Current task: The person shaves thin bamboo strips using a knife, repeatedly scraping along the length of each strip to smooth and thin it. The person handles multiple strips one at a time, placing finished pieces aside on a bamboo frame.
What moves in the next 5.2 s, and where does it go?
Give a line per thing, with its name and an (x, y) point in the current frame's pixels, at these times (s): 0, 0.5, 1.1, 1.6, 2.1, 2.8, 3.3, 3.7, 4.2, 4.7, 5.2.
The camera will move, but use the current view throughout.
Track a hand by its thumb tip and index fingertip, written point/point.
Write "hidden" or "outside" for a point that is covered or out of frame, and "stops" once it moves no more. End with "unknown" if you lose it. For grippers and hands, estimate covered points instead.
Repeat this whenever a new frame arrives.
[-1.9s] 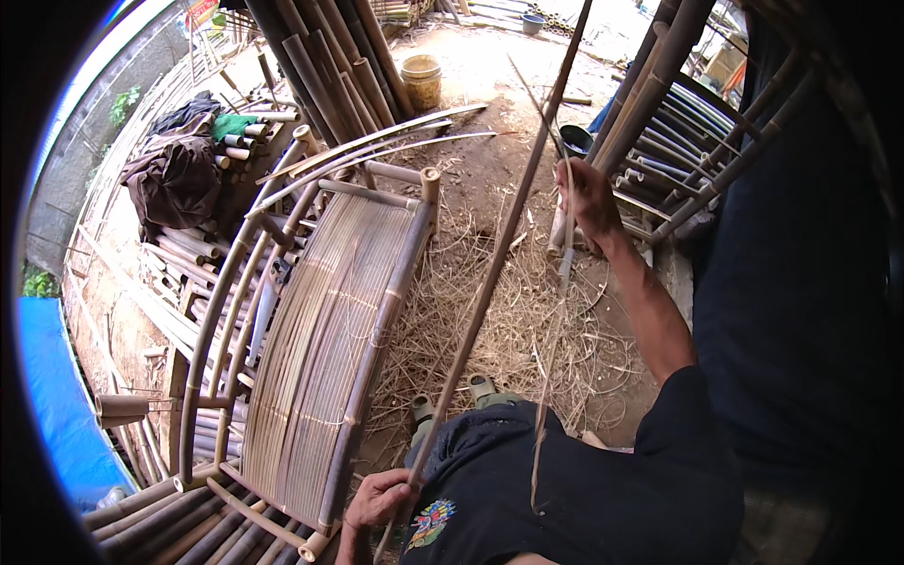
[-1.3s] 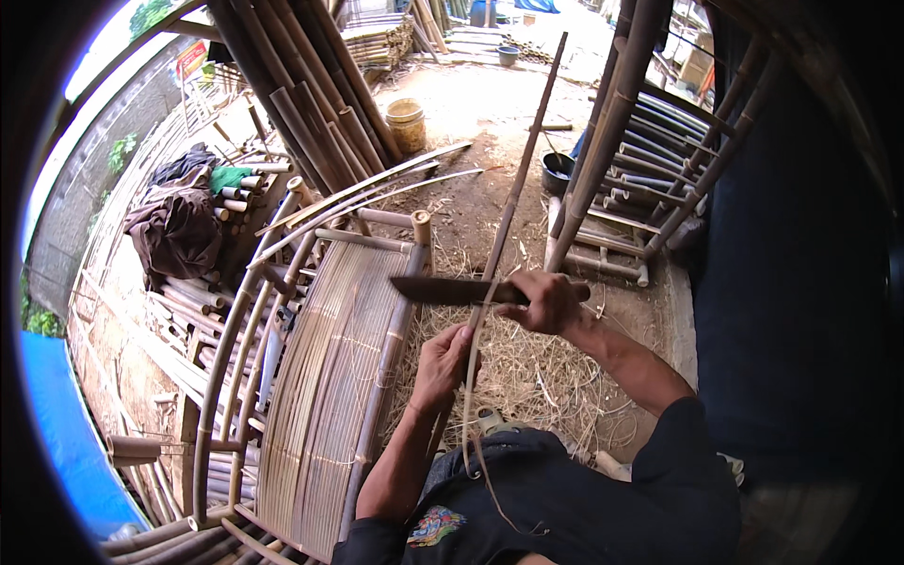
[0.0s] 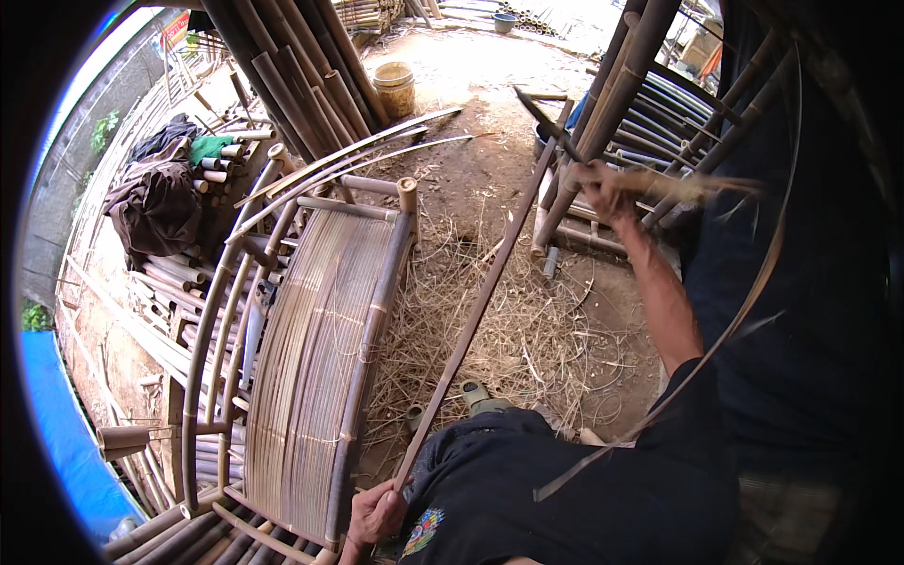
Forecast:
large knife with wooden handle: (558, 136) (617, 137) (499, 171) (419, 327) (433, 317) (475, 231) (515, 178) (540, 166) (546, 208) (397, 365) (406, 405)
long narrow bamboo strip: (470, 328) (448, 339) (455, 322) (407, 299) (424, 312) (438, 333) (449, 345) (444, 357) (419, 353) (430, 341) (420, 378)
left hand: (394, 491)/(407, 478) (383, 499)/(396, 489) (419, 440)/(445, 433) (411, 371)/(412, 360) (420, 400)/(416, 382) (409, 453)/(408, 435) (402, 483)/(402, 473) (374, 509)/(375, 514) (405, 447)/(397, 435) (409, 385)/(419, 404) (387, 412)/(395, 399)
right hand: (567, 172)/(579, 178) (611, 137)/(609, 165) (478, 193)/(483, 215) (432, 349)/(459, 324) (451, 308)/(479, 305) (488, 261)/(510, 253) (528, 205)/(545, 211) (556, 184)/(572, 187) (557, 245)/(575, 219) (423, 398)/(429, 363) (394, 449)/(418, 431)

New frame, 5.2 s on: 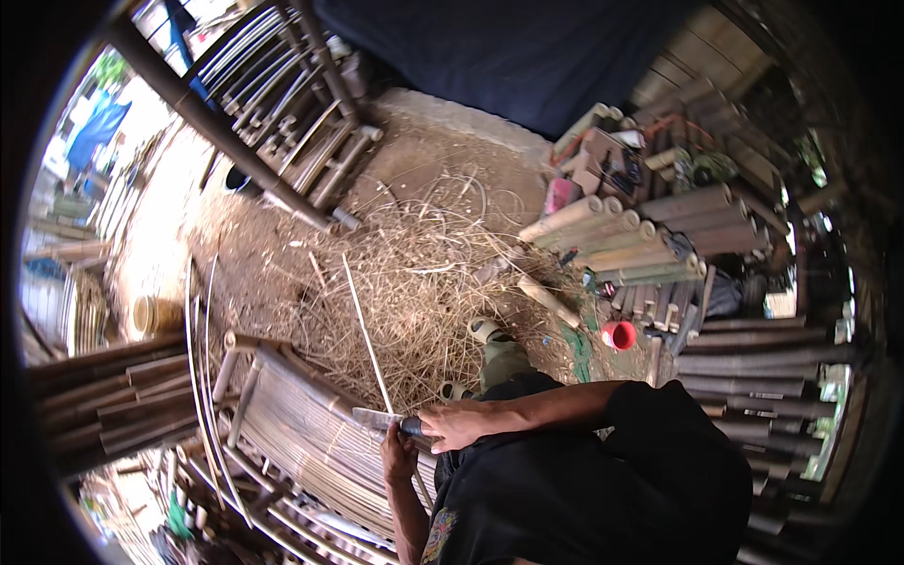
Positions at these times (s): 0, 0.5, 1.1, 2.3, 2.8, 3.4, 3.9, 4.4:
large knife with wooden handle: (395, 422) (438, 356) (574, 263) (571, 305) (493, 445) (507, 467) (536, 244) (495, 411)
long narrow bamboo strip: (384, 395) (433, 330) (497, 342) (518, 366) (484, 421) (487, 438) (544, 414) (487, 390)
left hand: (408, 436)/(398, 425) (445, 379)/(442, 381) (513, 405)/(510, 405) (531, 409)/(532, 409) (510, 477)/(505, 468) (513, 511)/(531, 509) (546, 527)/(551, 527) (506, 439)/(514, 421)
right hand: (435, 448)/(427, 419) (465, 390)/(468, 373) (593, 288)/(590, 272) (580, 325)/(586, 317) (510, 448)/(520, 418) (526, 457)/(528, 422) (519, 279)/(516, 291) (522, 412)/(527, 376)

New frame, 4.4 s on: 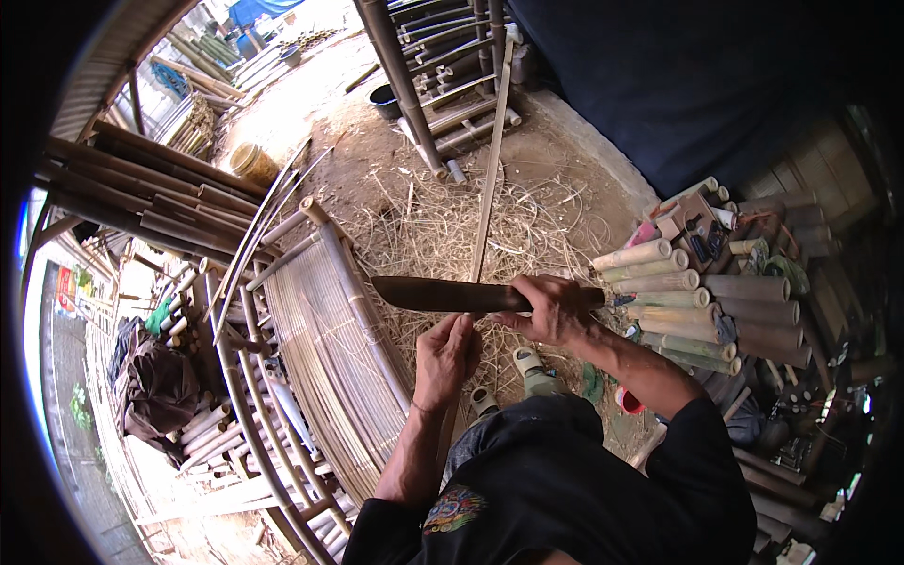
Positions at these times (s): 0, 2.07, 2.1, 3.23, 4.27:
large knife with wooden handle: (475, 297) (531, 183) (535, 183) (460, 248) (439, 332)
long narrow bamboo strip: (477, 266) (486, 330) (486, 333) (459, 317) (462, 356)
left hand: (468, 317)/(485, 317) (439, 436)/(449, 443) (442, 434)/(452, 441) (455, 341)/(472, 336) (455, 351)/(470, 370)
right hand: (495, 308)/(518, 287) (547, 213)/(567, 222) (548, 216)/(566, 226) (473, 278)/(497, 280) (492, 347)/(469, 295)

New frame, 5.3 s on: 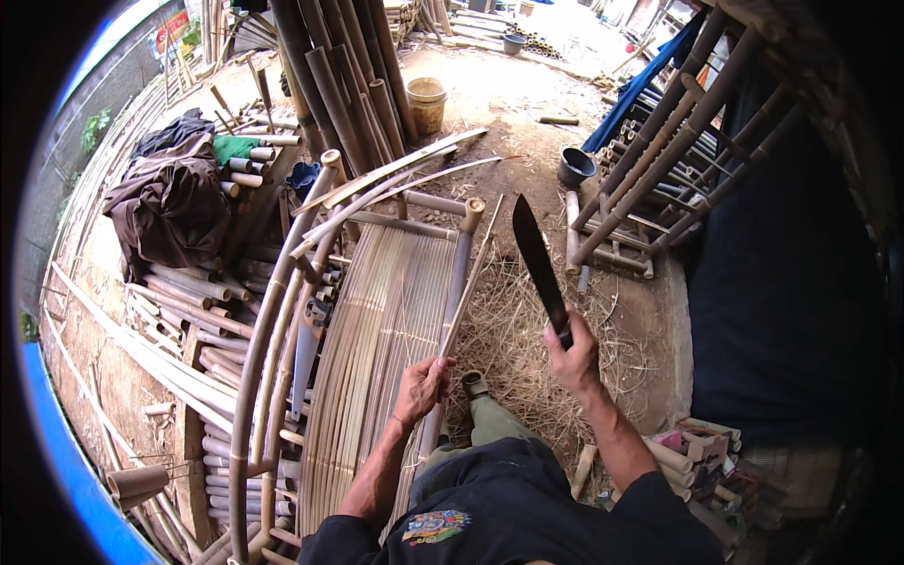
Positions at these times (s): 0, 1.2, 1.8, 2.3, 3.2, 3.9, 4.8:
large knife with wooden handle: (545, 282) (510, 224) (564, 185) (524, 121) (451, 112) (432, 144) (378, 254)
long narrow bamboo strip: (445, 353) (491, 286) (458, 318) (400, 354) (336, 332) (349, 313) (330, 312)
left hand: (444, 358)/(456, 364) (492, 296)/(487, 310) (456, 329)/(464, 349) (416, 321)/(407, 346) (343, 317)/(343, 344) (331, 338)/(330, 359) (322, 314)/(321, 342)
right hand: (547, 330)/(558, 309) (530, 223)/(540, 220) (556, 178)/(547, 196) (509, 122)/(509, 130) (439, 121)/(439, 127) (423, 150)/(433, 143) (388, 266)/(381, 254)

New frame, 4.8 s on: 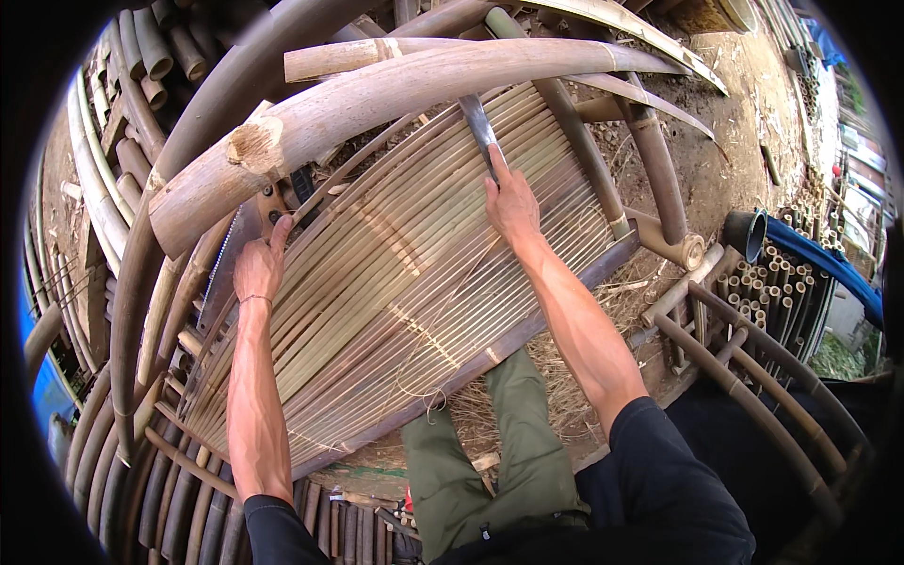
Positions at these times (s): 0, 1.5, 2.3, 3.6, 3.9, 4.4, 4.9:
large knife with wooden handle: (487, 144) (450, 271) (182, 410) (605, 453) (585, 475) (608, 451) (595, 440)
long narrow bamboo strip: (314, 201) (221, 344) (207, 362) (278, 279) hidden hidden hidden
wide brown bamboo strip: (593, 81) (593, 81) (593, 81) (593, 81) (593, 81) (613, 130) (696, 312)
left hand: (288, 218)/(270, 254) (252, 333)/(226, 336) (211, 365)/(204, 357) (319, 312)/(317, 294) (381, 89)/(370, 67) (391, 134)/(404, 125) unknown
right hand: (489, 183)/(494, 148) (480, 320)/(455, 271) (185, 418)/(181, 404) (592, 474)/(621, 456) (574, 497)/(590, 485) (599, 470)/(604, 460) (580, 460)/(591, 447)

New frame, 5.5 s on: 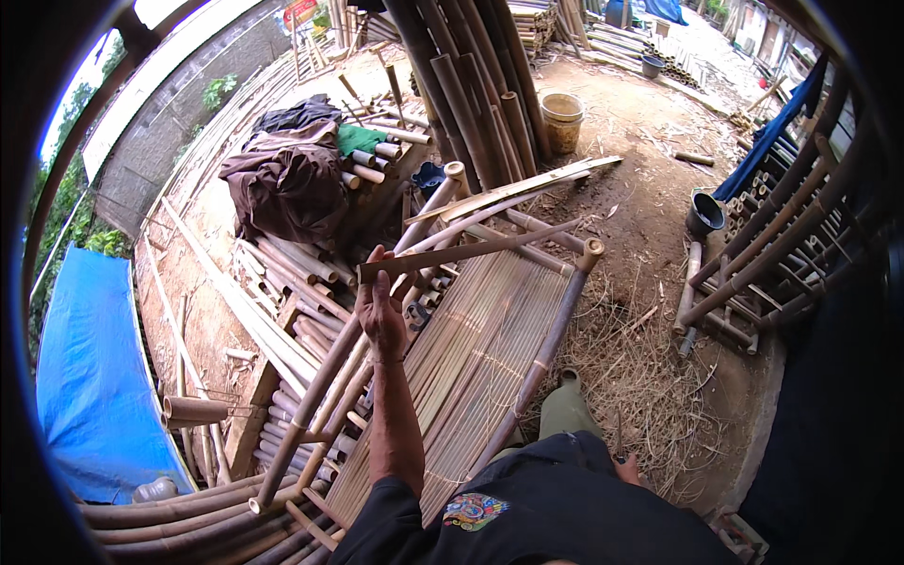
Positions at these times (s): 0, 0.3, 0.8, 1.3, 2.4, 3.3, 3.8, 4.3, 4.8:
large knife with wooden handle: (620, 442) (635, 462) hidden hidden (764, 525) outside outside outside (779, 558)
wide brown bamboo strip: (473, 250) (471, 218) (571, 168) (657, 267) (684, 258) (675, 333) (675, 343) (710, 332) (716, 326)
left hand: (375, 275)/(379, 252) (360, 233)/(424, 202) unknown
right hand: (610, 463)/(631, 452) (621, 475)/(641, 472) (618, 537)/(634, 537) (637, 548)/(644, 549) outside/(740, 539) outside outside outside outside

